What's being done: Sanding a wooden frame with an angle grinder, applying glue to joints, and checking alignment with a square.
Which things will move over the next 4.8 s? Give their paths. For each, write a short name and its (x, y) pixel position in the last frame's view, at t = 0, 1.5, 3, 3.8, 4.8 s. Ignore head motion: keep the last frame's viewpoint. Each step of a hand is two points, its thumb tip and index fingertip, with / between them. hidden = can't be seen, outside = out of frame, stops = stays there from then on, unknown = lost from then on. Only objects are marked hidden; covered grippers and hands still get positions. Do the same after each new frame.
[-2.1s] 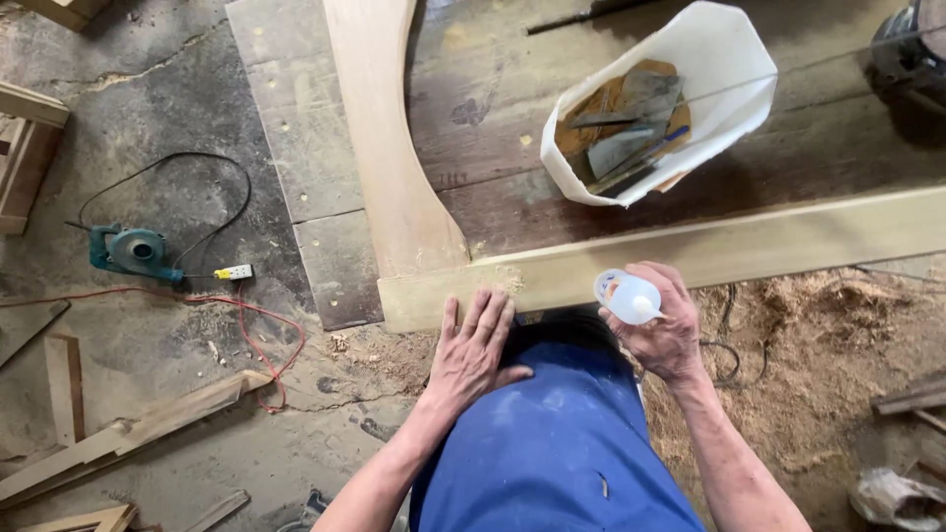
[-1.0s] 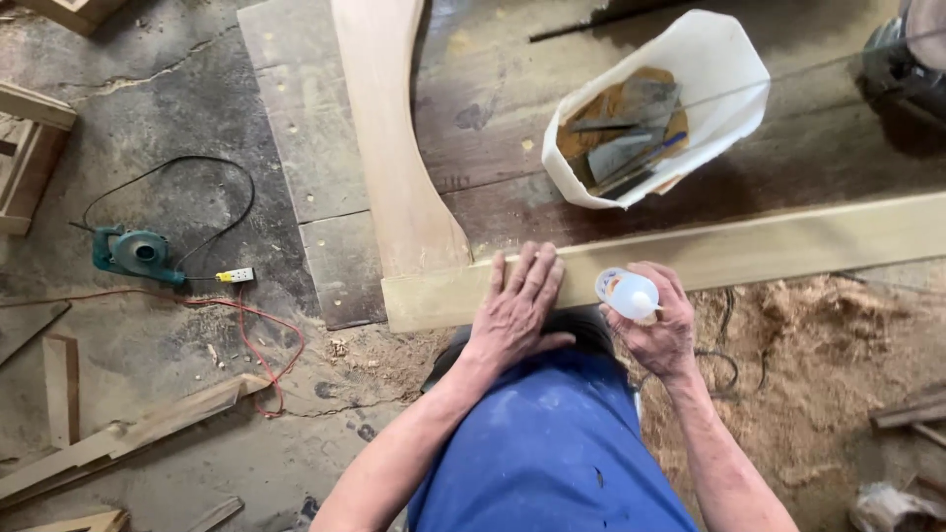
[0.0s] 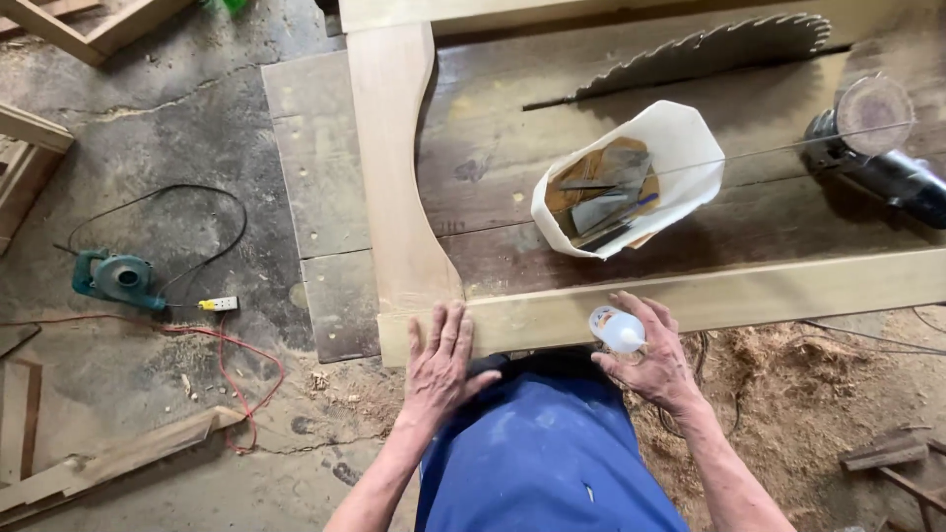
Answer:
white plastic glue bottle: (618, 328) (453, 383) (462, 360) (423, 376) (400, 379)
left hand: (506, 383)/(479, 317) (466, 407)/(443, 361) (472, 378)/(450, 340) (435, 391)/(411, 357) (412, 391)/(386, 359)
right hand: (595, 358)/(623, 294) (531, 369)/(533, 351) (561, 334)/(559, 328) stops

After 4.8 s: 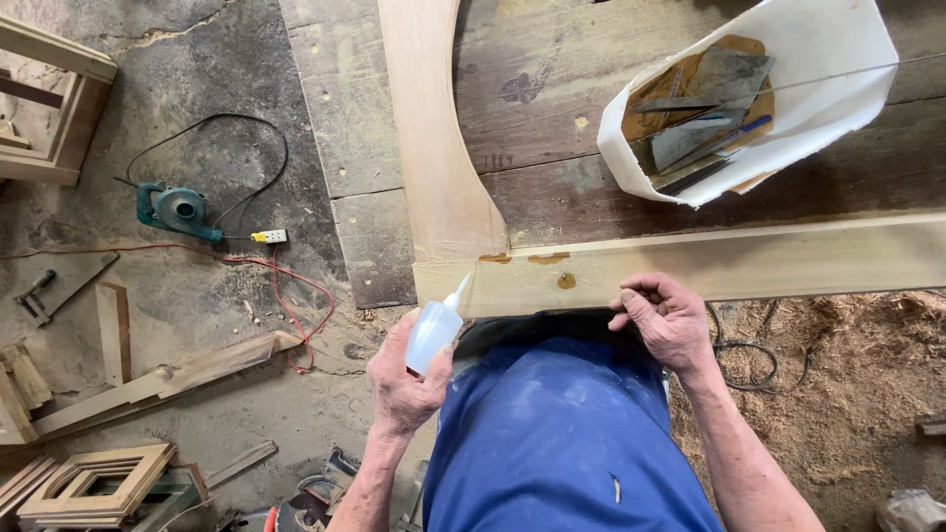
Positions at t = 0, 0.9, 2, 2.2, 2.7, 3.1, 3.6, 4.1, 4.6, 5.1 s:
white plastic glue bottle: (433, 335) (393, 344) (330, 307) (351, 200) (359, 183) stops
metal try square: (872, 69) (872, 69) (872, 69) (872, 69) outside outside (759, 262) (585, 296) (586, 292) (671, 378)
left hand: (446, 348)/(418, 313) (406, 358)/(375, 324) (349, 325)/(325, 284) (381, 212)/(333, 192) (359, 243)/(313, 226) (316, 250)/(292, 224) (505, 257)/(505, 195) (522, 287)/(522, 255) (521, 281)/(533, 253) (708, 206)/(711, 204)
right hand: (623, 291)/(622, 284) (624, 296)/(624, 287) (738, 238)/(726, 231) (747, 106)/(732, 100) (724, 106)/(723, 95) (767, 103)/(770, 118) (666, 227)/(666, 213) (501, 309)/(531, 227) (502, 256)/(521, 238) (589, 274)/(571, 274)

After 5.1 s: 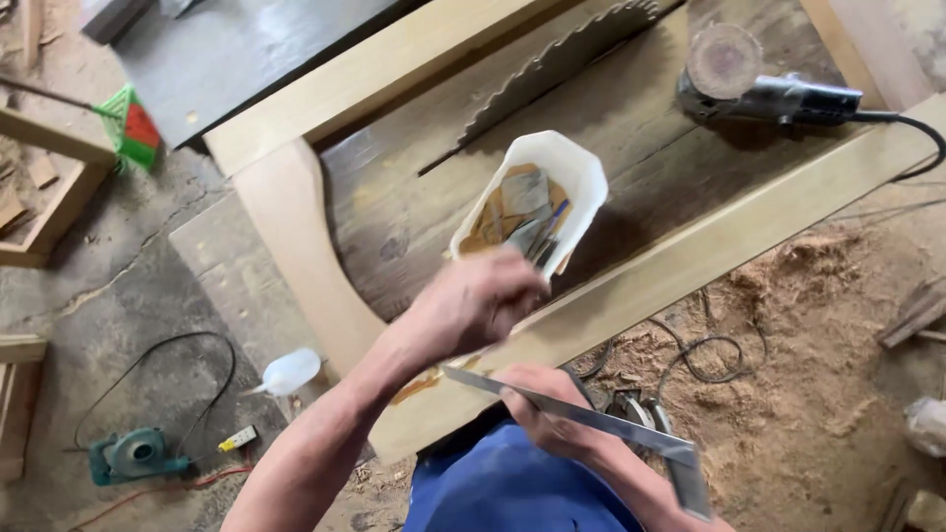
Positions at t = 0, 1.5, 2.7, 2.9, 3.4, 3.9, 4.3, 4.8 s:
metal try square: (606, 423) (627, 400) (473, 403) stops
left hand: (534, 299)/(538, 295) (579, 201)/(577, 206) (431, 380)/(426, 390) (429, 385)/(427, 392) (458, 421)/(436, 381) (461, 422)/(435, 374) (463, 416)/(435, 371) (457, 427)/(432, 378)
right hand: (498, 370)/(488, 374) (527, 377)/(509, 363) (426, 384)/(426, 374) stops

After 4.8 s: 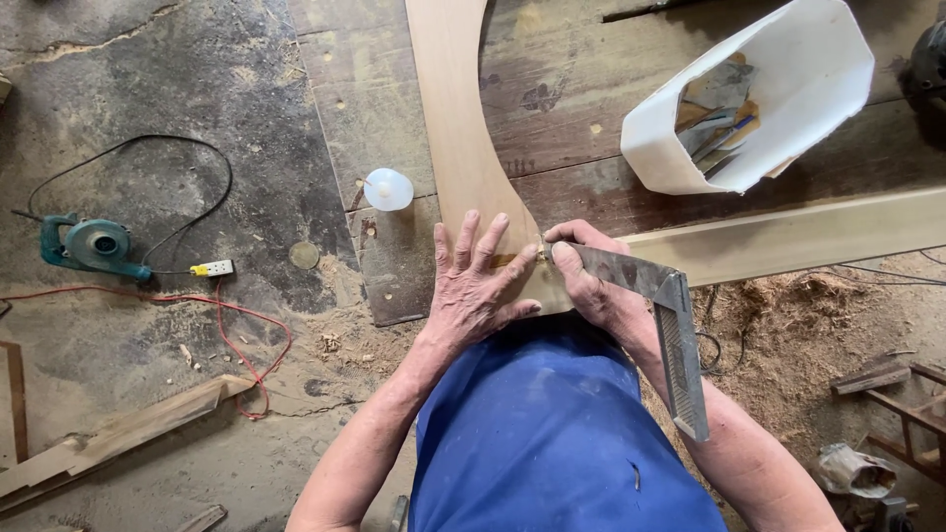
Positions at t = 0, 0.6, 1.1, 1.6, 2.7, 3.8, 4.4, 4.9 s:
metal try square: (645, 278) (644, 279) (645, 278) (613, 308) (599, 323) (631, 291) stops
left hand: (535, 309)/(536, 249) (537, 309)/(539, 259) (536, 307)/(541, 253) (535, 241)/(547, 215) (824, 61)/(830, 62) (538, 294)/(534, 250) (536, 309)/(542, 255) (531, 312)/(541, 255)
right hand: (557, 244)/(545, 239) (556, 242)/(546, 236) (558, 244)/(546, 239) (558, 249)/(541, 238) (557, 264)/(543, 247) stops

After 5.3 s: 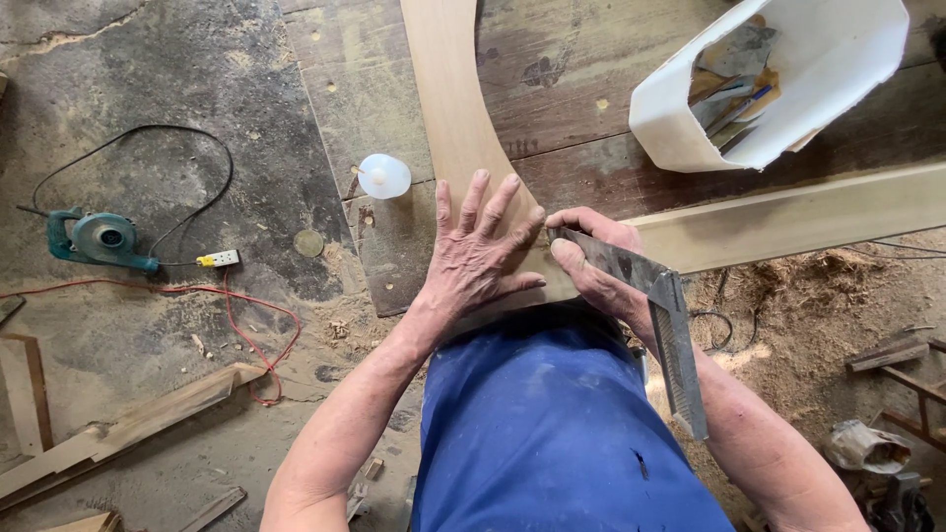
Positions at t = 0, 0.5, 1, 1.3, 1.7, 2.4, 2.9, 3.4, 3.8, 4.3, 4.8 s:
white plastic glue bottle: (383, 176) (383, 176) (383, 176) (385, 174) (447, 294) (496, 289) (496, 292) (493, 293) (494, 292) (488, 292) (451, 287)
left hand: (545, 287)/(544, 216) (544, 311)/(546, 237) (435, 255)/(399, 236) (427, 187)/(356, 153) (460, 315)/(435, 260) (511, 309)/(490, 261) (510, 313)/(493, 267) (508, 313)/(491, 268) (509, 311)/(492, 266) (501, 311)/(484, 262) (461, 314)/(451, 256)

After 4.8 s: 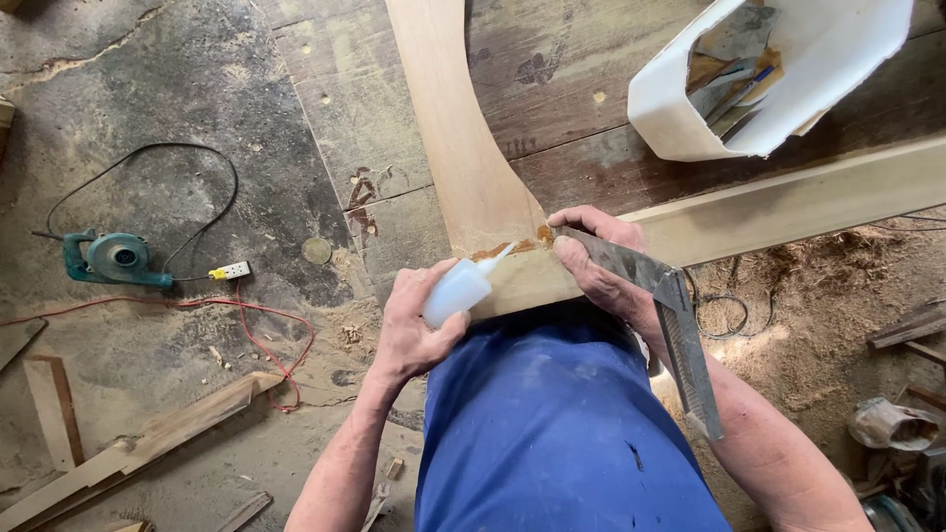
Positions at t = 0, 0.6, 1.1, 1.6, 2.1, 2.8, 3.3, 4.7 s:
white plastic glue bottle: (457, 291) (475, 295) (442, 283) (439, 277) (391, 238) (413, 233) (503, 300) (505, 292)
metal try square: (641, 270) (640, 271) (646, 274) (617, 258) (823, 314) (807, 279) (768, 284) (768, 289)
left hand: (467, 318)/(454, 261) (490, 316)/(478, 265) (455, 308)/(437, 252) (452, 302)/(428, 244) (413, 250)/(363, 220) (423, 254)/(379, 225) (493, 333)/(480, 277) (503, 320)/(486, 268)
right hand: (563, 237)/(553, 224) (562, 238)/(552, 224) (563, 226)/(547, 225) (573, 193)/(562, 193) (687, 234)/(664, 223) (683, 223)/(661, 219) (645, 225)/(625, 223) (644, 225)/(629, 221)

